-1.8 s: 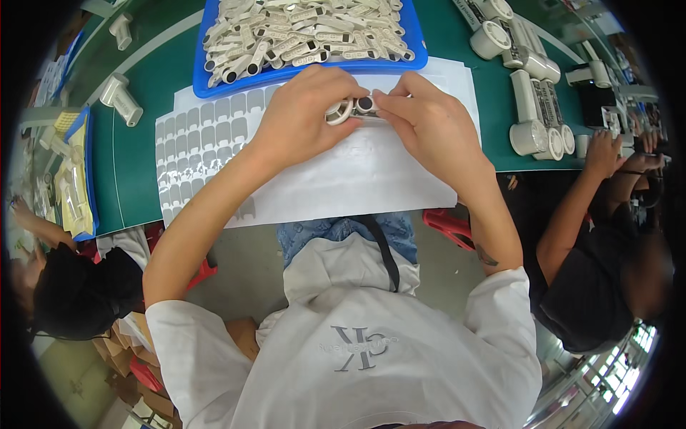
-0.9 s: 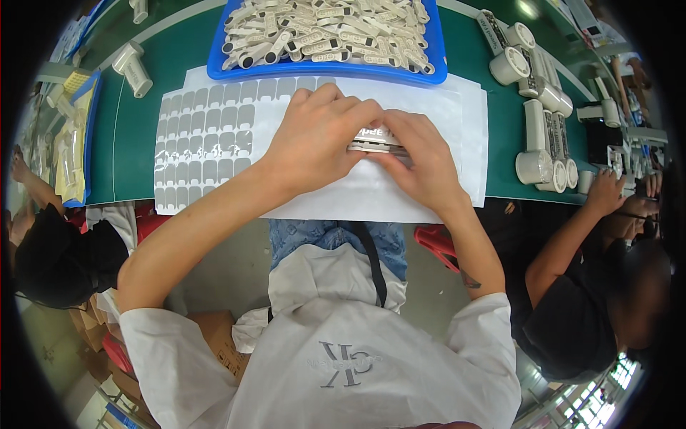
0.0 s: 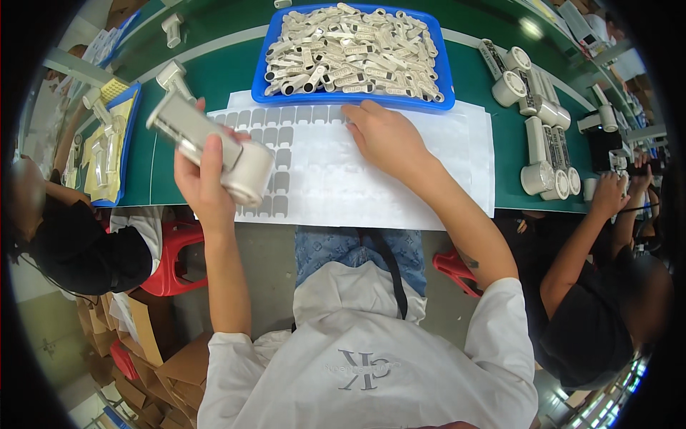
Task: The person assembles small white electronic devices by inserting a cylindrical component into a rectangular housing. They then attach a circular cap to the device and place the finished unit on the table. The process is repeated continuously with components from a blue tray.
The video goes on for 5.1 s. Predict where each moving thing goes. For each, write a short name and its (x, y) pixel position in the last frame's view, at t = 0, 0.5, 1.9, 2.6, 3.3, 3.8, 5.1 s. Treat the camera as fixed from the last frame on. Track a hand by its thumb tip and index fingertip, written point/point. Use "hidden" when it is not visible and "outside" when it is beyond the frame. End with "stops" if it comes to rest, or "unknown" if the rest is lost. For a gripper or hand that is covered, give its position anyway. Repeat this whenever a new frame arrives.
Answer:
white handheld fan: (209, 145) (234, 167) (277, 168) (388, 153) (401, 155) stops
white cover strip with black dot: (193, 124) (219, 149) (270, 150) hidden hidden hidden hidden
gray sticker: (353, 111) (352, 114) (366, 112) (447, 150) (395, 150) stops
left hand: (212, 136)/(208, 111) (236, 156)/(231, 129) (268, 151)/(266, 116) (412, 165)/(402, 147) (423, 165)/(406, 149) stops
right hand: (356, 131)/(353, 119) (360, 126)/(359, 117) (366, 127)/(367, 107) (443, 153)/(458, 103) (406, 156)/(417, 93) stops

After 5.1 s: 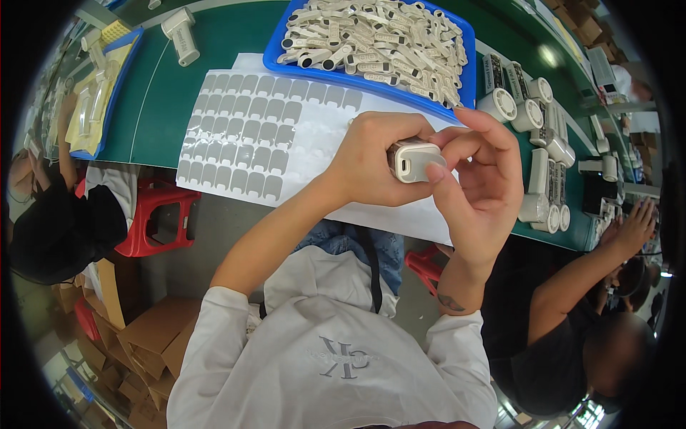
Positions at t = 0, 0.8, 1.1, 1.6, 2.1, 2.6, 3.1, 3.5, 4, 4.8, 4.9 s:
white handheld fan: (414, 161) (414, 161) (409, 165) (370, 72) outside outside outside outside outside hidden hidden
white handheld fan: (496, 94) (496, 94) (496, 94) (496, 94) (496, 94) (496, 94) (503, 95) (435, 106) (411, 151) (406, 148) (401, 149)
white cover strip with black dot: hidden hidden hidden hidden hidden hidden hidden hidden (454, 129) (421, 145) (418, 147)
gray sticker: (421, 164) (419, 163) (414, 166) (391, 66) outside hidden hidden hidden hidden hidden hidden
left hand: (436, 177)/(423, 155) (434, 176)/(424, 154) (424, 182)/(422, 161) (403, 101)/(419, 74) outside (508, 74)/(480, 48) (513, 90)/(510, 56) (413, 111)/(459, 64) (396, 158)/(422, 134) (397, 156)/(412, 135) (396, 156)/(411, 134)
right hand: (427, 169)/(457, 109) (424, 168)/(453, 111) (429, 164)/(443, 121) (436, 169)/(439, 149) (433, 182)/(435, 167) (435, 183)/(437, 168) (442, 165)/(442, 154) (454, 99)/(452, 88) (455, 134)/(460, 121) (430, 158)/(429, 142) (429, 155)/(427, 141)

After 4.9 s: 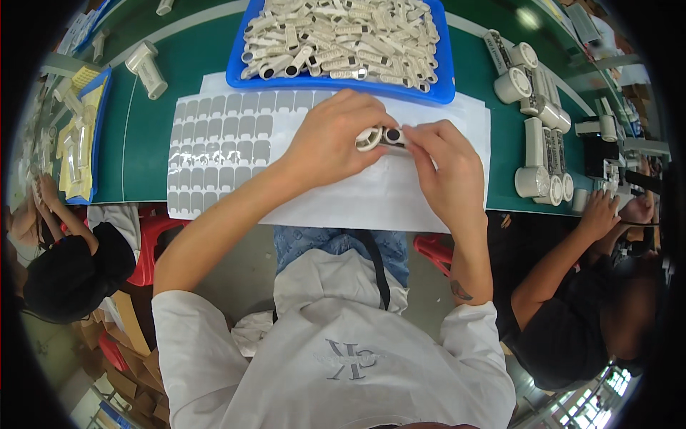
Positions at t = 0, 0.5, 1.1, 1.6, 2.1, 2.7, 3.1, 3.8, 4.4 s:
white handheld fan: (383, 140) (382, 154) (386, 152) (394, 144) (395, 150) (288, 116) (225, 127) (235, 150) (283, 133)
white cover strip with black dot: (399, 136) (391, 141) (390, 140) (397, 134) (394, 139) hidden hidden (229, 129) (285, 106)
gray sticker: (322, 98) (322, 98) (322, 98) (322, 98) (322, 98) (322, 98) (322, 98) (347, 109) (361, 115)
left hand: (378, 149)/(389, 125) (369, 169)/(373, 152) (373, 151)/(382, 122) (388, 152)/(383, 118) (389, 160)/(388, 124) (294, 124)/(270, 81) (245, 123)/(211, 95) (228, 140)/(228, 106) (299, 133)/(282, 95)
right hand: (411, 143)/(407, 129) (391, 163)/(393, 133) (389, 164)/(391, 122) (391, 159)/(391, 120) (399, 162)/(398, 126) (405, 169)/(410, 120) (424, 157)/(428, 129) (372, 111)/(361, 95) (376, 116)/(372, 98)

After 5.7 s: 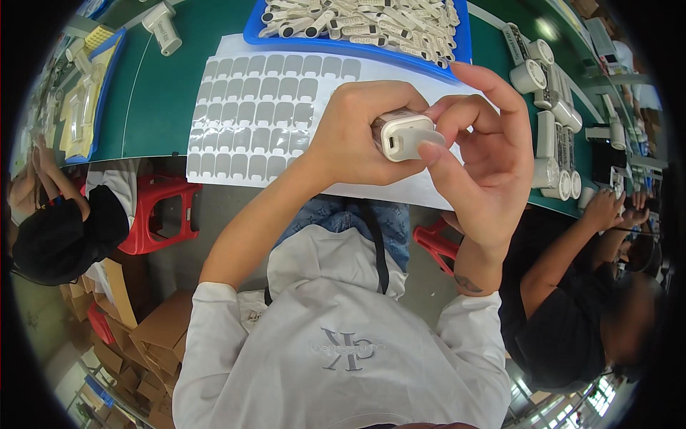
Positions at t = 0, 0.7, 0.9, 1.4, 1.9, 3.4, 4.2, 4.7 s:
white handheld fan: (403, 135) (404, 133) (404, 133) (406, 132) (384, 138) outside stops
white handheld fan: hidden hidden hidden hidden hidden (478, 55) (356, 93) (378, 109)
gray sticker: (422, 143) (409, 140) (403, 142) (378, 126) (417, 137) hidden hidden hidden
left hand: (426, 148)/(418, 123) (428, 150)/(418, 123) (432, 157)/(417, 121) (429, 155)/(419, 120) (402, 160)/(409, 131) (462, 36)/(490, 39) (329, 115)/(323, 81) (371, 105)/(365, 48)
right hand: (421, 153)/(452, 65) (421, 152)/(453, 64) (420, 151)/(453, 64) (417, 146)/(451, 62) (410, 141)/(419, 89) (471, 156)/(471, 142) (434, 41)/(432, 29) (456, 57)/(456, 38)

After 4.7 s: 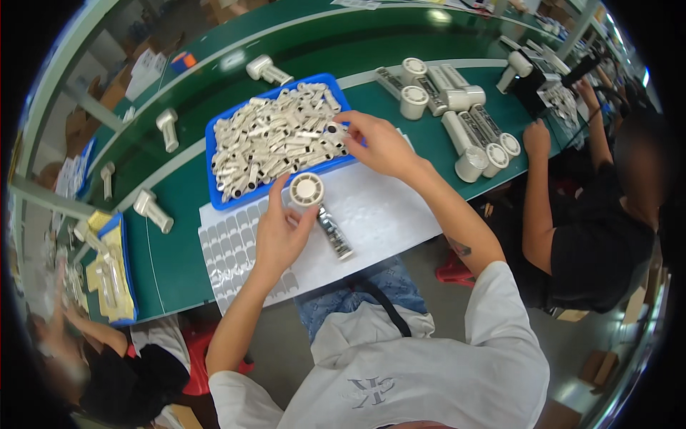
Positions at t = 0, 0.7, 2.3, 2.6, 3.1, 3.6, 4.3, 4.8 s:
white handheld fan: (320, 213) (356, 205) (304, 207) (300, 207) (304, 207) (310, 206) (311, 207) (346, 221)
white cover strip with black dot: (339, 131) (387, 184) (316, 203) (317, 189) (326, 200) (328, 198) (327, 201) (348, 219)
left hand: (315, 214)/(290, 177) (340, 219)/(332, 200) (321, 214)/(314, 185) (313, 213)/(310, 182) (318, 216)/(314, 193) (320, 215)/(317, 192) (324, 215)/(322, 192) (332, 237)/(334, 213)
right hand: (350, 140)/(342, 125) (393, 189)/(383, 178) (323, 215)/(318, 201) (325, 200)/(319, 185) (340, 202)/(334, 197) (340, 203)/(336, 198) (341, 206)/(338, 201) (358, 226)/(347, 202)

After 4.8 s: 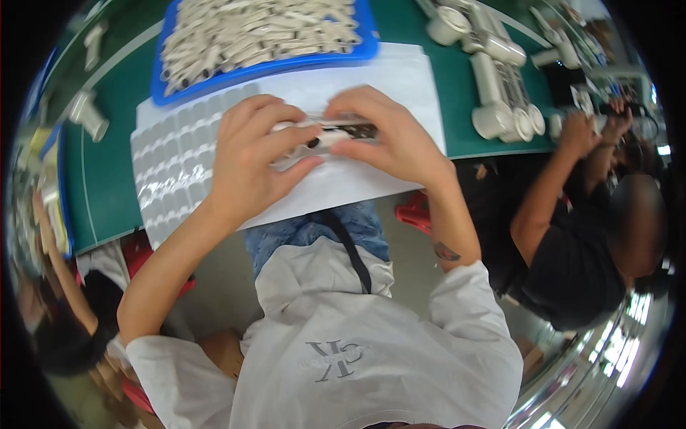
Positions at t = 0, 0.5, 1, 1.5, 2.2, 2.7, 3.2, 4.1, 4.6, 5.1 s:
white handheld fan: (325, 139) (327, 148) (322, 137) (141, 218) (155, 200) (290, 145) (306, 162) (310, 159) (311, 158) (319, 172)
white cover strip with black dot: (328, 137) (328, 134) (324, 124) (122, 213) (141, 187) hidden hidden hidden hidden hidden
gray sticker: hidden (250, 94) (250, 94) (254, 97) (262, 97) (333, 153) (291, 182) (291, 178) (285, 175) (316, 179)
left hand: (301, 157)/(311, 126) (314, 154)/(322, 118) (310, 151)/(306, 108) (121, 208)/(125, 177) (133, 191)/(151, 156) (326, 149)/(309, 127) (339, 168)/(313, 147) (341, 164)/(313, 146) (340, 163)/(315, 140) (345, 177)/(328, 150)
right hand: (339, 148)/(332, 114) (335, 159)/(329, 109) (339, 128)/(333, 92) (262, 103)/(257, 89) (270, 108)/(268, 88) (348, 150)/(355, 47) (317, 178)/(290, 100) (318, 177)/(293, 87) (312, 174)/(289, 100) (308, 134)/(295, 99)

